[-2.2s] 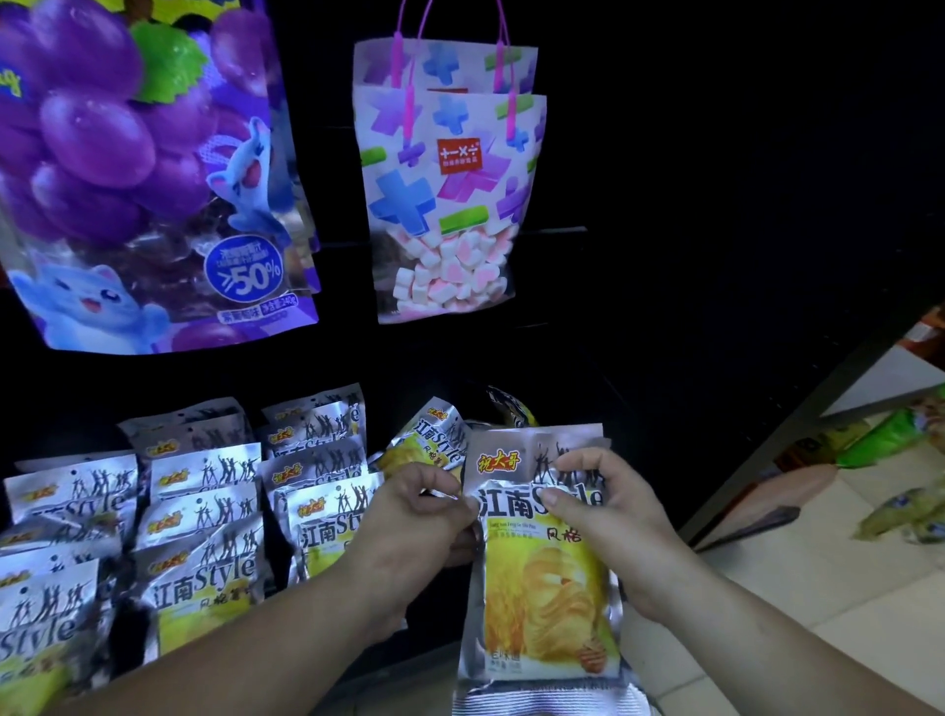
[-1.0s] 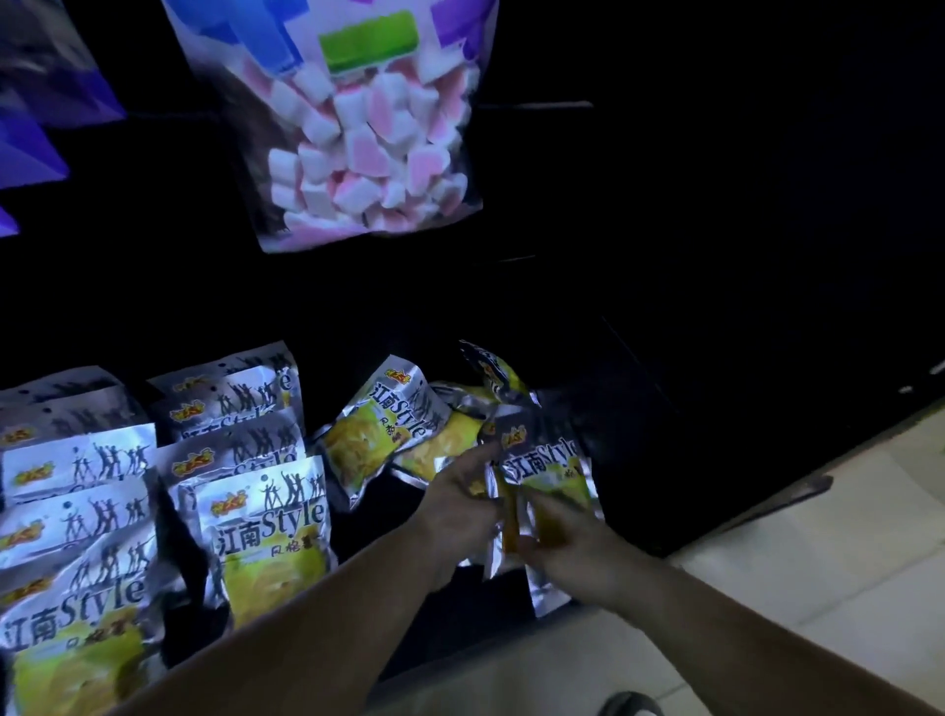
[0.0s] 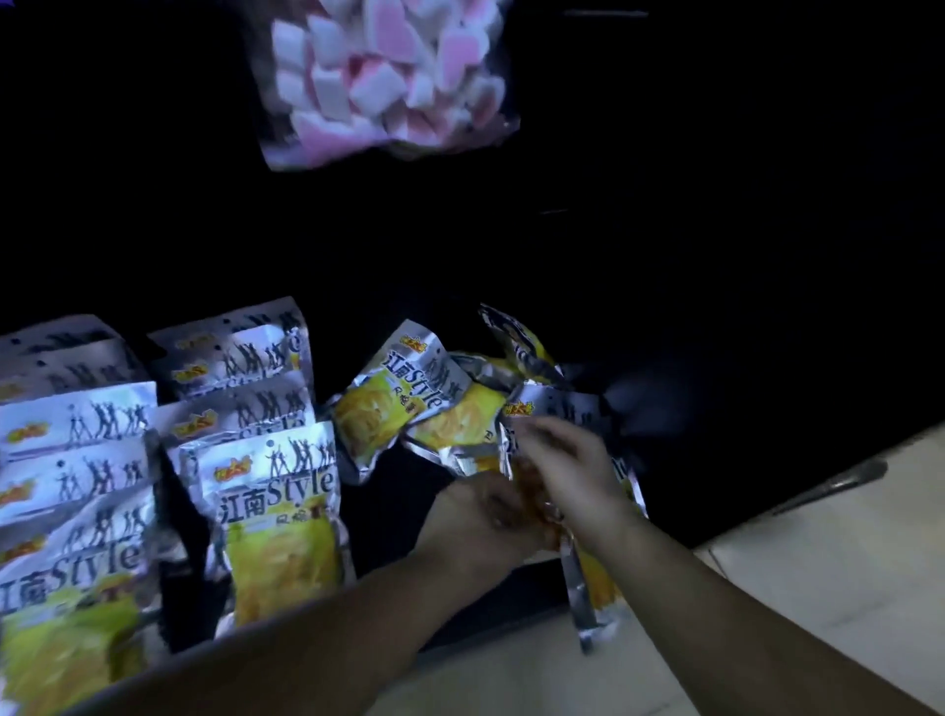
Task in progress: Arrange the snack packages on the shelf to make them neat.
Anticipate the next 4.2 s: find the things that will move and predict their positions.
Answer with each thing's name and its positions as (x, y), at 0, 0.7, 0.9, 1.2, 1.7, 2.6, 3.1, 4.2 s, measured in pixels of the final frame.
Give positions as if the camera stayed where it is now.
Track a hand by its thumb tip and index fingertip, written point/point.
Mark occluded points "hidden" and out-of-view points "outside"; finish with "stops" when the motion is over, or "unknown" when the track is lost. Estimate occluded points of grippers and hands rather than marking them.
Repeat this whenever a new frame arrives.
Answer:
silver and yellow chip packet: (393, 396) (393, 396) (393, 396) (393, 396) (393, 396) (392, 388) (439, 415) (441, 392)
silver and yellow chip packet: (543, 465) (535, 476) (521, 471) (525, 490) (518, 481) (497, 464) stops
silver and yellow chip packet: (595, 546) (609, 530) (603, 507) (614, 510) (607, 494) (601, 520) stops
left hand: (547, 539)/(522, 523) (540, 522)/(512, 466) (532, 540)/(504, 469) (506, 534)/(514, 483) (490, 529)/(511, 494) (443, 423)/(421, 375) (433, 451)/(444, 420) (409, 427)/(403, 390)
right hand: (515, 426)/(506, 423) (527, 484)/(546, 446) (526, 484)/(541, 438) (523, 501)/(530, 454) (499, 487)/(506, 446) (474, 428)/(473, 393) (484, 439)/(492, 402) (467, 470)/(482, 404)

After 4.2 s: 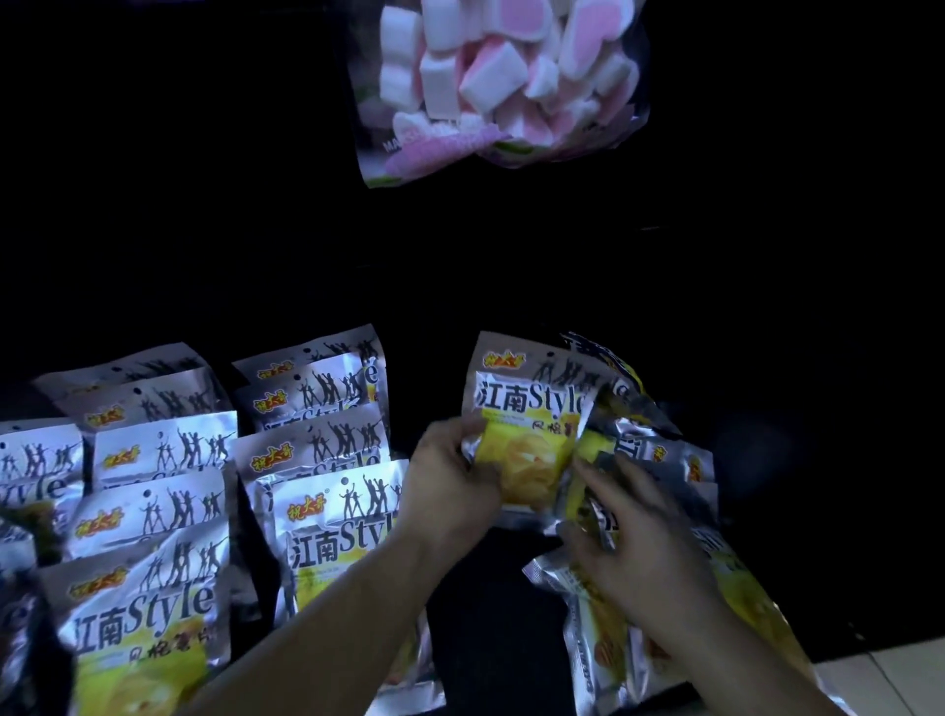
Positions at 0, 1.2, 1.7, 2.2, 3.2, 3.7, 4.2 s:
silver and yellow chip packet: (529, 431) (450, 359) stops
silver and yellow chip packet: (650, 568) (648, 581) (672, 586) (550, 481) (485, 443) (432, 424) (433, 447)
silver and yellow chip packet: (746, 598) (746, 598) (746, 598) (746, 598) (746, 598) (746, 598) (698, 653)
left hand: (490, 469)/(483, 426) (532, 499)/(530, 484) (624, 569)/(603, 578) (477, 461)/(482, 476) (416, 490)/(431, 459) (462, 531)/(468, 461) (516, 549)/(512, 498)
right hand: (560, 524)/(575, 446) (605, 514)/(624, 456) (644, 538)/(645, 499) (586, 523)/(591, 478) (522, 501)/(527, 427) (486, 476)/(492, 409) (653, 527)/(641, 507)

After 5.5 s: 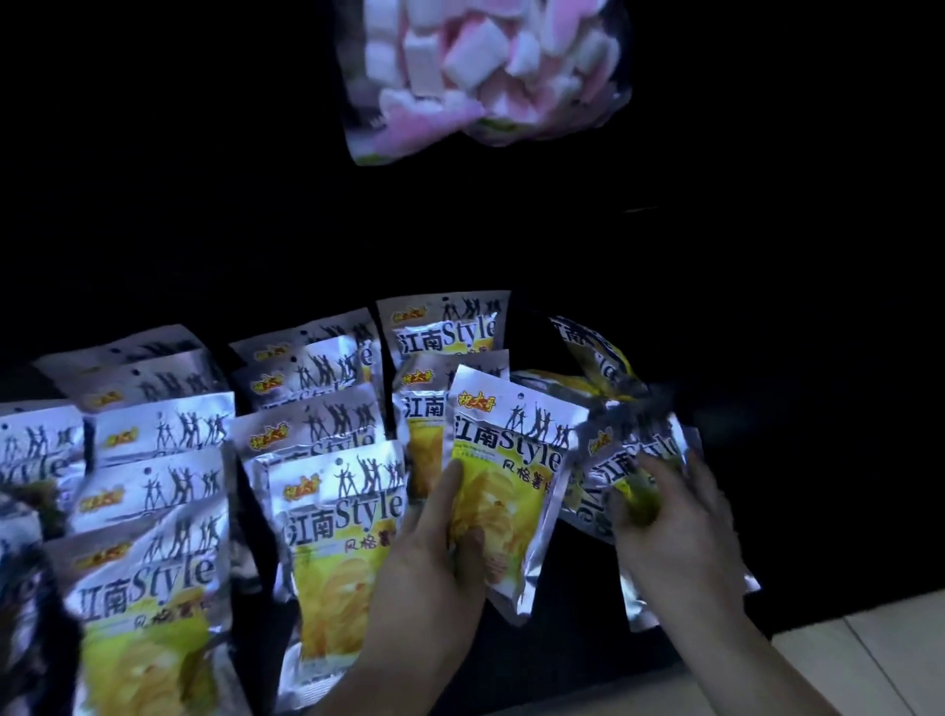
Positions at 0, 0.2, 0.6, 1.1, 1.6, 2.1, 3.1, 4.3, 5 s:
silver and yellow chip packet: (502, 487) (496, 479) (498, 469) (468, 478) (470, 482) (482, 476) (456, 417) stops
silver and yellow chip packet: (657, 509) (658, 508) (658, 508) (658, 508) (663, 502) (647, 509) (496, 524) (480, 511) (497, 551)
left hand: (477, 524)/(455, 449) (477, 521)/(456, 449) (436, 537)/(455, 469) (445, 557)/(459, 497) (481, 560)/(488, 496) (509, 580)/(521, 514) (491, 581)/(468, 495) (512, 568)/(498, 460) (515, 609)/(499, 499)
right hand: (612, 504)/(629, 461) (514, 514)/(531, 468) (519, 498)/(527, 443) (495, 508)/(487, 456) (557, 507)/(559, 462) (629, 570)/(663, 505) (520, 615)/(516, 537) (506, 512)/(510, 455) (517, 552)/(521, 488)

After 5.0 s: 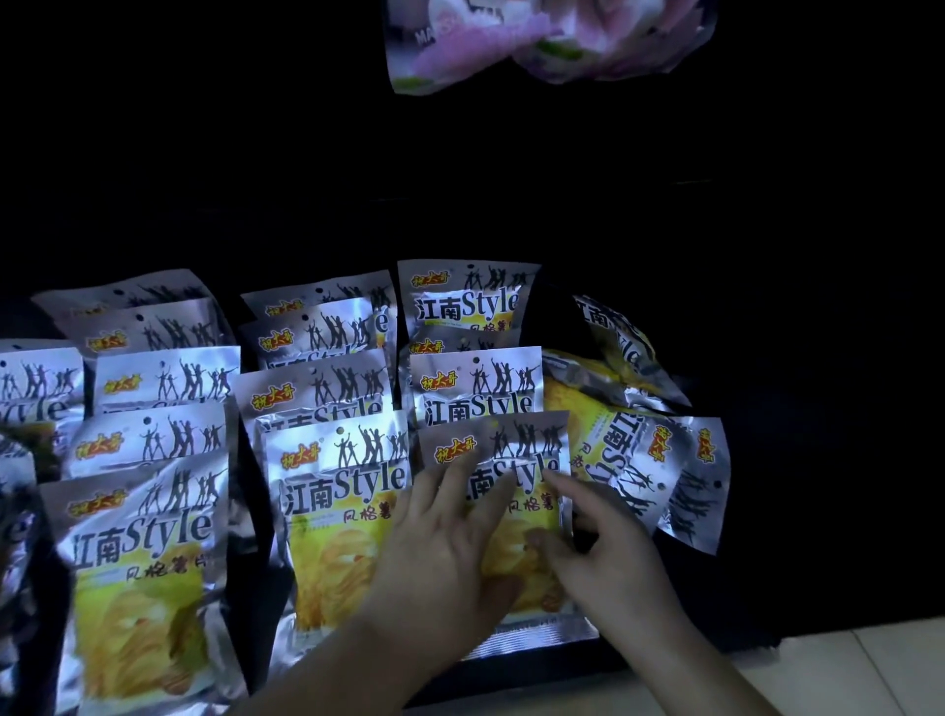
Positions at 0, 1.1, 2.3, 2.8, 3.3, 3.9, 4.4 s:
silver and yellow chip packet: (506, 531) (495, 547) stops
pair of silver and yellow chip packets: (620, 450) (620, 450) (630, 452) (687, 446) (768, 507) (838, 523) (920, 522)
silver and yellow chip packet: (628, 350) (628, 350) (628, 350) (628, 350) (628, 350) (628, 350) (623, 382)
left hand: (522, 592)/(511, 479) (527, 556)/(522, 450) (635, 493)/(653, 410) (610, 445)/(631, 396) (737, 525)/(685, 446) (770, 542)/(743, 497) (621, 428)/(613, 416)
right hand: (526, 534)/(536, 470) (565, 512)/(571, 471) (665, 494)/(681, 449) (760, 449)/(746, 406) (804, 457)/(793, 399) (822, 507)/(833, 420) (707, 486)/(709, 420)

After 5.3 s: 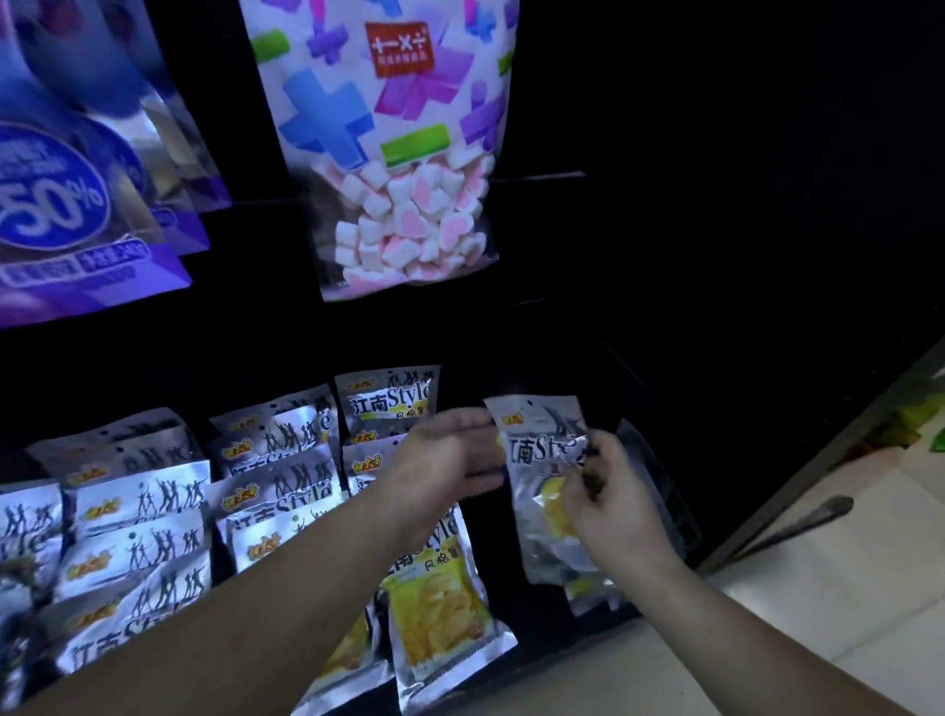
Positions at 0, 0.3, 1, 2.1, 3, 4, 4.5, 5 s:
silver and yellow chip packet: (549, 487) (565, 483) (557, 473) (687, 704) (882, 629) hidden outside outside
silver and yellow chip packet: (498, 441) (498, 441) (496, 436) (529, 452) (642, 555) (467, 482) (530, 405) (544, 389)
left hand: (493, 448)/(505, 428) (486, 508)/(486, 471) (499, 445)/(475, 432) (457, 466)/(432, 464) (622, 658)/(638, 619) (615, 577)/(544, 501) (502, 517)/(530, 535) (484, 526)/(486, 571)
right hand: (567, 469)/(569, 433) (575, 469)/(590, 415) (573, 466)/(596, 415) (705, 549)/(676, 516) (693, 497)/(788, 504) (569, 653)/(602, 599) (594, 561)/(650, 533) (596, 582)/(625, 519)

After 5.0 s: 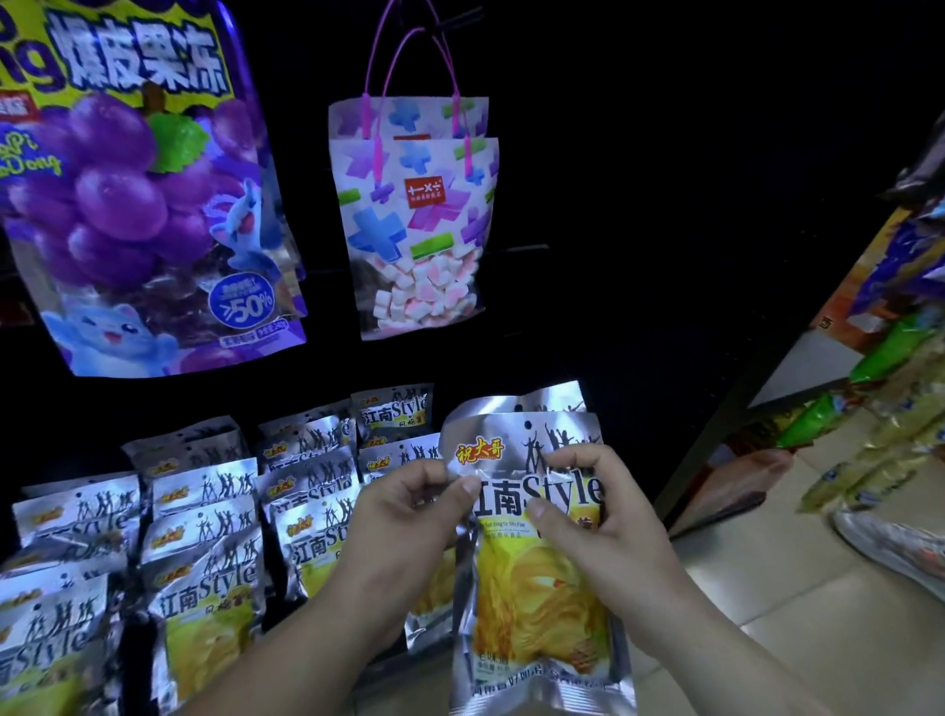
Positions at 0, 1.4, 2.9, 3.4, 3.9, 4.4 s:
silver and yellow chip packet: (537, 561) (551, 543) (529, 574) (517, 573) (523, 581) (519, 564)
silver and yellow chip packet: (505, 404) (558, 399) (491, 424) (484, 427) (485, 433) (467, 432)
left hand: (474, 477)/(475, 500) (492, 545)/(486, 562) (461, 526)/(477, 470) (454, 520)/(467, 466) (462, 528)/(479, 470) (460, 527)/(474, 468)
right hand: (531, 504)/(546, 471) (539, 507)/(574, 448) (523, 549)/(530, 464) (535, 508)/(539, 469) (520, 534)/(533, 471) (514, 512)/(529, 454)

